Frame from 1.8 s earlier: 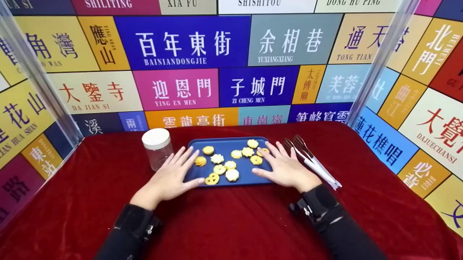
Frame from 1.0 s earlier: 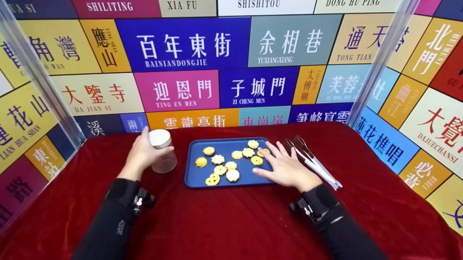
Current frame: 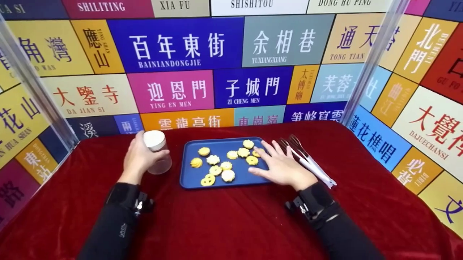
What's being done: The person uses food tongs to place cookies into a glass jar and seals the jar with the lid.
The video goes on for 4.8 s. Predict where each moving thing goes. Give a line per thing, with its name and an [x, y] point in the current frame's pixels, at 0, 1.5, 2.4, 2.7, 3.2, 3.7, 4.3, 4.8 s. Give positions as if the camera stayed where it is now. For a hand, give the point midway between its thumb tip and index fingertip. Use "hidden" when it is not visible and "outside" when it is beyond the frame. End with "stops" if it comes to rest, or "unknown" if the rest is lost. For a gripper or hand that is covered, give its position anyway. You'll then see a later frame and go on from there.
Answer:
clear glass jar: [158, 158] [225, 200] [227, 209] stops
white round jar lid: [154, 140] [224, 177] [227, 188] stops
left hand: [161, 138] [233, 169] [237, 191] [237, 194] stops

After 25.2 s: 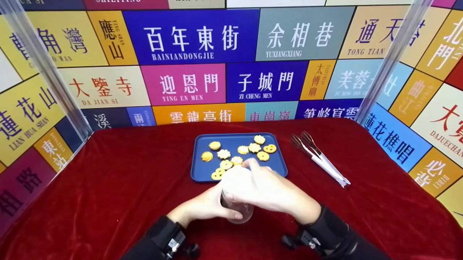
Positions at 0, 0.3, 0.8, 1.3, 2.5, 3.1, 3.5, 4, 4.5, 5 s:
white round jar lid: [238, 183] [239, 182] [239, 182] [239, 182] [239, 182] [238, 182] [238, 183] [239, 182] [242, 172] [253, 155]
right hand: [239, 177] [239, 177] [239, 176] [239, 176] [239, 176] [240, 176] [238, 180] [238, 177] [241, 168] [250, 150]

